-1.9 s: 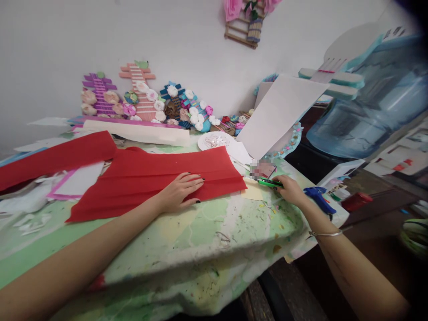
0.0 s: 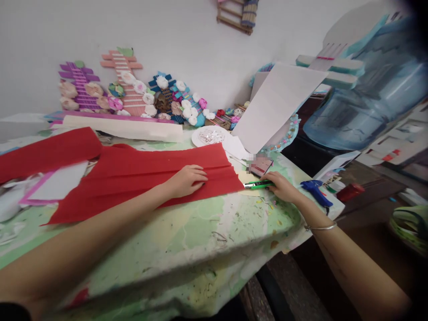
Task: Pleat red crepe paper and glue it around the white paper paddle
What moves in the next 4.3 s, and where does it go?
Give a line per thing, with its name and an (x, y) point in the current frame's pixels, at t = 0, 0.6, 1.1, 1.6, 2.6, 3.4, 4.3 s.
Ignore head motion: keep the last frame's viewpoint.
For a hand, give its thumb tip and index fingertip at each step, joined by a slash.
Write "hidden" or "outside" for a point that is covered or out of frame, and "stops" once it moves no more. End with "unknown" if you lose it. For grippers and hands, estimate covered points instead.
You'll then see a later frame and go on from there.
green utility knife: (258, 185) (262, 186) (262, 189) (264, 188) (264, 192) (260, 191) (257, 190)
left hand: (204, 182)/(210, 183) (231, 183)/(239, 183) stops
right hand: (271, 187)/(259, 182) (273, 189)/(261, 183) (276, 192)/(262, 185) (278, 191)/(264, 184) (279, 195)/(263, 188) (276, 196)/(262, 189) (272, 195)/(258, 188)

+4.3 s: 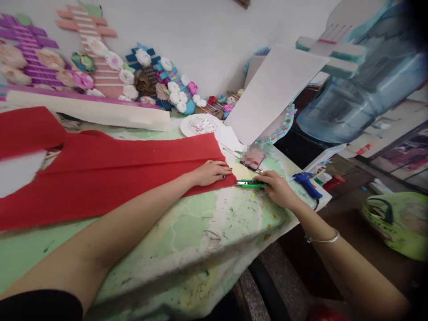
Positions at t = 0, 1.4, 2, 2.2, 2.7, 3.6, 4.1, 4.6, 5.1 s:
green utility knife: (251, 184) (247, 183) (247, 184) (244, 184) (248, 185) (239, 186) (245, 190) (236, 187) (238, 190)
right hand: (266, 188)/(252, 181) (259, 186)/(245, 180) (262, 187)/(248, 181) (258, 186)/(243, 180) (262, 188)/(248, 182) (253, 188)/(239, 182) (260, 192)/(246, 187) (248, 189)/(234, 183) (253, 194)/(237, 188)

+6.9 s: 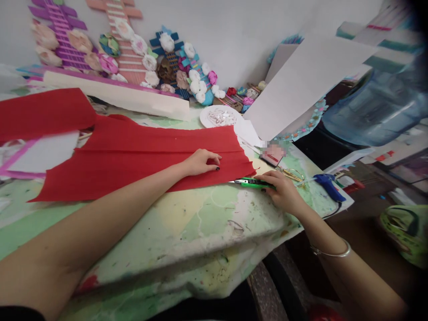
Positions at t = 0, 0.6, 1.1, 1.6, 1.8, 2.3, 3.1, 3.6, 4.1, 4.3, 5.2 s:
green utility knife: (254, 183) (244, 183) (246, 184) (246, 186) (250, 187) (241, 184) (239, 185) (235, 184) (242, 186) (235, 185) (227, 186)
right hand: (267, 188)/(253, 179) (257, 185)/(243, 178) (258, 187)/(244, 180) (260, 188)/(244, 181) (263, 191)/(248, 182) (256, 188)/(238, 180) (255, 189)/(239, 181) (250, 187)/(234, 179) (257, 189)/(240, 181) (249, 188)/(234, 181) (243, 189)/(227, 181)

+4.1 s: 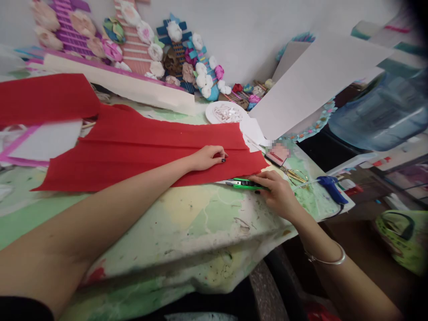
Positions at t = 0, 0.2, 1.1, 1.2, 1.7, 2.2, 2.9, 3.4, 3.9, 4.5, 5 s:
green utility knife: (247, 185) (241, 183) (233, 184) (232, 184) (237, 187) (238, 189) (235, 190) (224, 187) (227, 189) (219, 185) (220, 187)
left hand: (224, 160)/(221, 160) (224, 160)/(222, 160) (224, 159)/(221, 160) (223, 159)/(221, 160) (223, 159)/(221, 160) (224, 160)/(221, 160) (223, 160)/(221, 161) (223, 160)/(221, 162) (221, 160)/(218, 160) (179, 164)/(175, 164) (179, 162)/(173, 163)
right hand: (263, 188)/(246, 180) (255, 186)/(240, 179) (249, 187)/(233, 179) (247, 187)/(232, 179) (252, 191)/(237, 182) (254, 195)/(237, 186) (250, 196)/(235, 186) (239, 193)/(224, 184) (242, 195)/(227, 184) (233, 189)/(218, 180) (234, 191)/(219, 183)

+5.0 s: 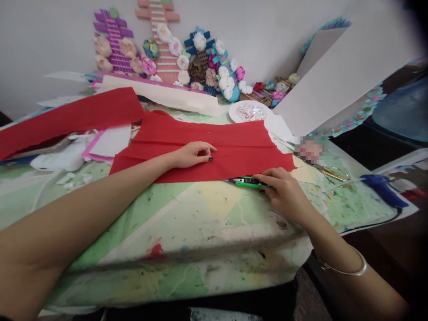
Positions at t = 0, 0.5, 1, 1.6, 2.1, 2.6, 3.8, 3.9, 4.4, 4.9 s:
green utility knife: (251, 183) (249, 179) (248, 180) (249, 183) (248, 183) (250, 185) (243, 181) (244, 182) (243, 182) (248, 184)
right hand: (267, 186)/(250, 178) (263, 181)/(247, 174) (264, 182)/(248, 175) (264, 185)/(248, 177) (262, 186)/(247, 177) (267, 188)/(252, 179) (257, 184)/(241, 176) (259, 185)/(243, 177) (257, 186)/(241, 177) (262, 188)/(247, 180)

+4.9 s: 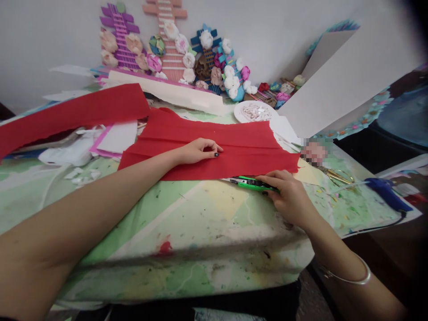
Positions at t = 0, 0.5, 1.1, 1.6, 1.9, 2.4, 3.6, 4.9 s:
green utility knife: (254, 184) (254, 184) (250, 184) (242, 182) (250, 184) (239, 182) (239, 184) (227, 180)
right hand: (269, 188)/(253, 179) (269, 188)/(252, 179) (266, 188)/(249, 180) (258, 186)/(242, 177) (266, 188)/(249, 179) (255, 186)/(239, 178) (255, 187)/(237, 179) (244, 183)/(227, 175)

